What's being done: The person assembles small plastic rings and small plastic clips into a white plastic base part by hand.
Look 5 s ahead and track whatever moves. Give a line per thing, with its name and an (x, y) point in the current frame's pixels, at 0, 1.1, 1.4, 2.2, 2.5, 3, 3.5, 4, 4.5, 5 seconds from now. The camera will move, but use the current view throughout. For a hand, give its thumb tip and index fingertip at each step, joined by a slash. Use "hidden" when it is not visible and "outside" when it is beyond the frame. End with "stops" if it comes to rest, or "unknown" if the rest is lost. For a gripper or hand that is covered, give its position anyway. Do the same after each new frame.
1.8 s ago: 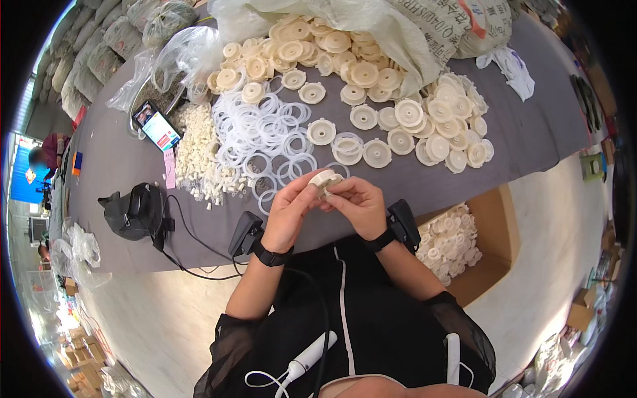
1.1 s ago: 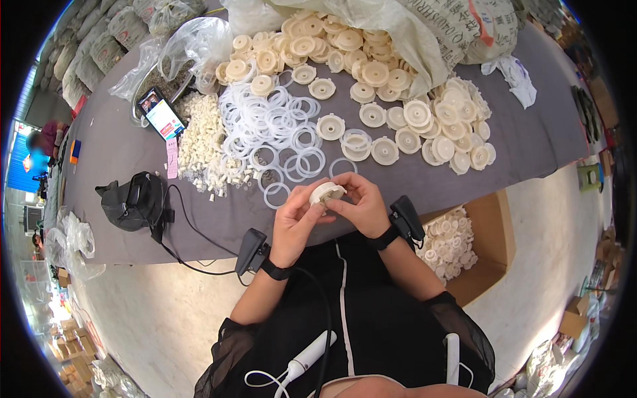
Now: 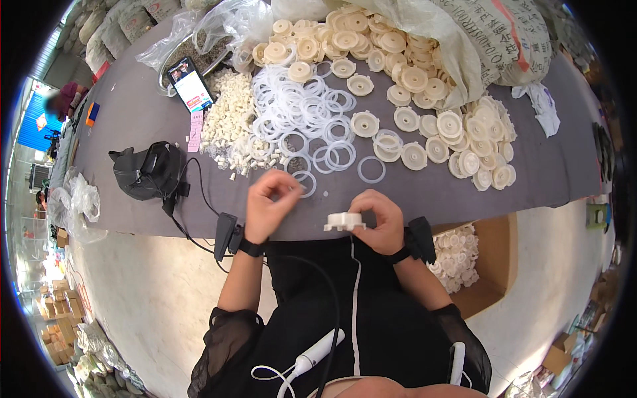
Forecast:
round white plastic base: (344, 221) (354, 227) (353, 230) (406, 179) (467, 145) (456, 151) stops
small white plastic clip: hidden hidden hidden hidden hidden hidden (301, 178) (348, 185) stops
left hand: (299, 194)/(295, 190) (341, 236)/(349, 210) (343, 248)/(349, 216) (335, 216)/(332, 193) (291, 184)/(286, 171) (278, 170)/(277, 161) (303, 186)/(300, 174) (317, 181)/(316, 168) (293, 165)/(291, 159) (286, 175)/(286, 164)
right hand: (350, 224)/(353, 211) (359, 231)/(357, 217) (361, 231)/(358, 219) (405, 178)/(406, 170) (473, 158)/(450, 139) (392, 174)/(382, 168) (352, 191)/(344, 185) (350, 189)/(341, 181) (355, 188)/(345, 179) (355, 190)/(344, 180)

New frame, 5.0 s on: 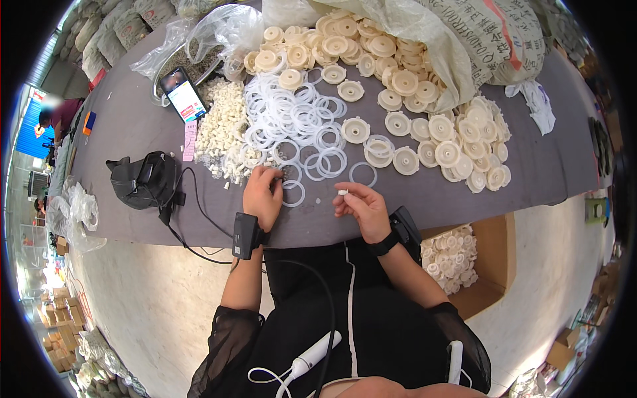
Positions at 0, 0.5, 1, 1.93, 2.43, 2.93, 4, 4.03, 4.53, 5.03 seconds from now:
round white plastic base: (355, 130) (355, 130) (355, 130) (355, 130) (355, 130) (355, 130) (326, 179) (325, 179) (328, 186) (332, 193)
small white plastic clip: (342, 192) (324, 199) (323, 198) (346, 191) (333, 197) (364, 179) (340, 188) (341, 188) (332, 198) (332, 200)
small metal spring: hidden (316, 201) (325, 197) (341, 189) hidden hidden hidden hidden hidden hidden
left hand: (278, 183)/(278, 172) (315, 207)/(307, 184) (318, 203)/(304, 172) (330, 184)/(336, 180) (319, 181)/(311, 210) (347, 141)/(347, 121) (326, 188)/(323, 157) (325, 185)/(319, 154) (323, 190)/(325, 164) (328, 201)/(332, 174)
right hand: (347, 196)/(336, 186) (331, 203)/(318, 189) (328, 200)/(321, 189) (349, 197)/(344, 186) (340, 206)/(338, 197) (368, 183)/(363, 172) (348, 191)/(342, 180) (345, 192)/(339, 182) (338, 198)/(332, 189) (337, 200)/(340, 184)

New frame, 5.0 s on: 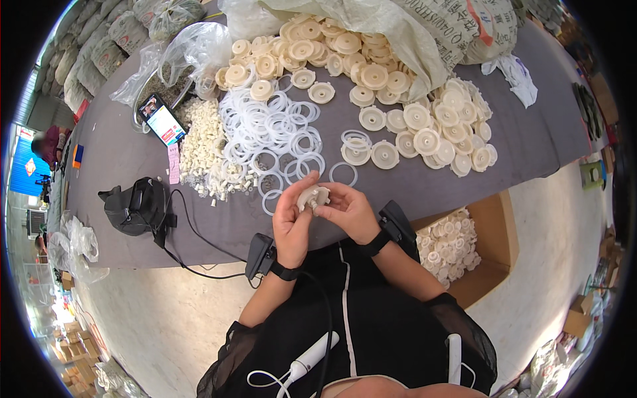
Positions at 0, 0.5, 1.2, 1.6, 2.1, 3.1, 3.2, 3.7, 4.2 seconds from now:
round white plastic base: (313, 197) (328, 197) (320, 211) (316, 220) (313, 240) (315, 241) (313, 245) stops
left hand: (310, 206)/(310, 178) (280, 203)/(274, 183) (249, 191)/(246, 193) (256, 194)/(254, 193) (304, 233)/(306, 226) (314, 254)/(308, 232) (314, 256)/(307, 233) (316, 259)/(307, 237) (316, 259)/(312, 234)
right hand: (319, 203)/(320, 187) (332, 196)/(322, 188) (323, 213)/(322, 199) (317, 223)/(319, 208) (326, 234)/(319, 228) (329, 238)/(322, 230) (329, 240)/(322, 233) stops

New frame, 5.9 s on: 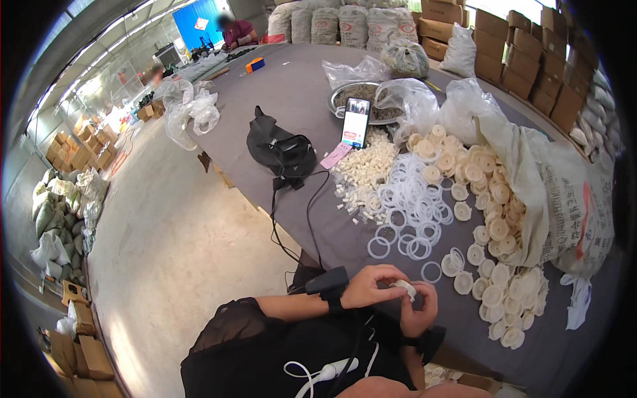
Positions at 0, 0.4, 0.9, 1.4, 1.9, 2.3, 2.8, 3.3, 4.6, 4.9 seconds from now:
round white plastic base: (405, 289) (391, 295) (371, 301) (381, 297) (382, 294) (384, 297) (380, 291) (381, 294) (499, 279) (503, 264)
left hand: (401, 293)/(407, 284) (391, 282)/(394, 283) (373, 293)/(375, 295) (382, 283)/(386, 290) (377, 286)/(380, 285) (381, 290)/(382, 291) (378, 282)/(372, 286) (380, 287)/(377, 293) (374, 250)/(376, 249) (370, 229)/(374, 224)
right hand: (404, 294)/(413, 290) (392, 299)/(400, 295) (373, 302)/(380, 297) (381, 300)/(389, 296) (380, 297)/(386, 290) (382, 299)/(389, 294) (375, 296)/(384, 292) (378, 296)/(387, 294) (497, 301)/(492, 287) (455, 288)/(448, 276)

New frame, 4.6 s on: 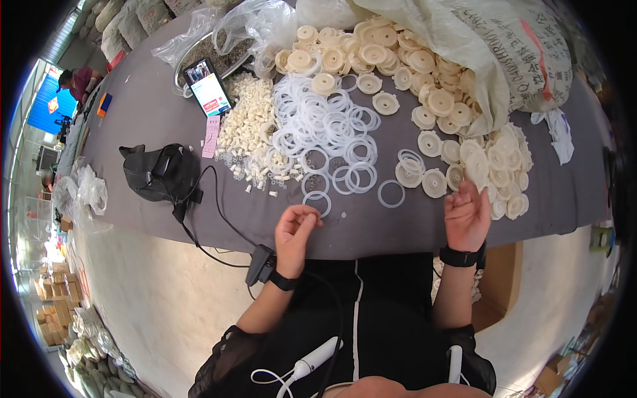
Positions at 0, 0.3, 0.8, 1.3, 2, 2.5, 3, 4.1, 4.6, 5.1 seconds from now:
round white plastic base: (474, 163) (469, 143) stops
round white plastic base: (430, 143) (430, 143) (430, 143) (430, 143) (430, 143) (430, 143) (430, 143) (398, 192) (374, 210) (382, 222)
small white plastic clip: hidden hidden (331, 207) (384, 218) (366, 216) (364, 224) (383, 222) (392, 211) (373, 220) hidden
small metal spring: hidden hidden hidden hidden (358, 217) (357, 221) (381, 220) hidden (372, 216) hidden
left hand: (313, 215)/(314, 211) (294, 192)/(295, 185) (331, 215)/(334, 202) (335, 171)/(337, 160) (352, 226)/(356, 213) (350, 226)/(355, 217) (375, 222)/(381, 209) (384, 193)/(379, 188) (364, 219)/(357, 213) (359, 232)/(359, 222)
right hand: (484, 189)/(470, 174) (429, 199)/(412, 189) (366, 220)/(353, 213) (389, 215)/(382, 208) (369, 222)/(371, 210) (366, 230)/(366, 219) (390, 223)/(382, 211) (392, 218)/(394, 204) (377, 224)/(385, 208) (377, 224)/(381, 210)

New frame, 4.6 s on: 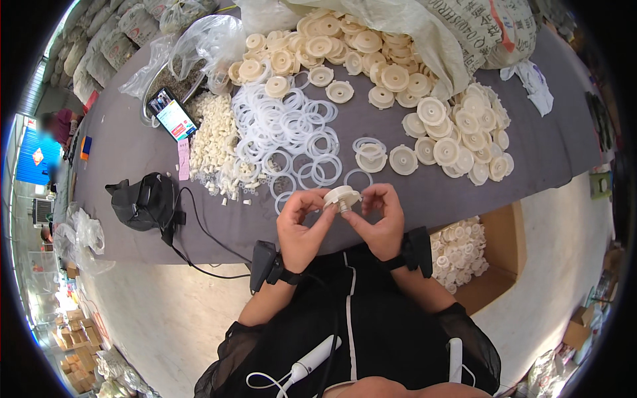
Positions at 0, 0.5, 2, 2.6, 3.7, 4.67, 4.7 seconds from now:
round white plastic base: (341, 197) (352, 207) (321, 243) (323, 244) (330, 242) hidden hidden
left hand: (333, 208)/(324, 204) (329, 222)/(326, 212) (311, 234)/(314, 228) (311, 235)/(315, 229) (330, 254)/(322, 233) (259, 192)/(259, 185) (260, 192)/(260, 185)
right hand: (349, 210)/(354, 194) (350, 210)/(351, 196) (332, 241)/(326, 232) (334, 244)/(328, 232) (336, 246)/(337, 235) (371, 189)/(361, 182) (370, 189)/(360, 182)

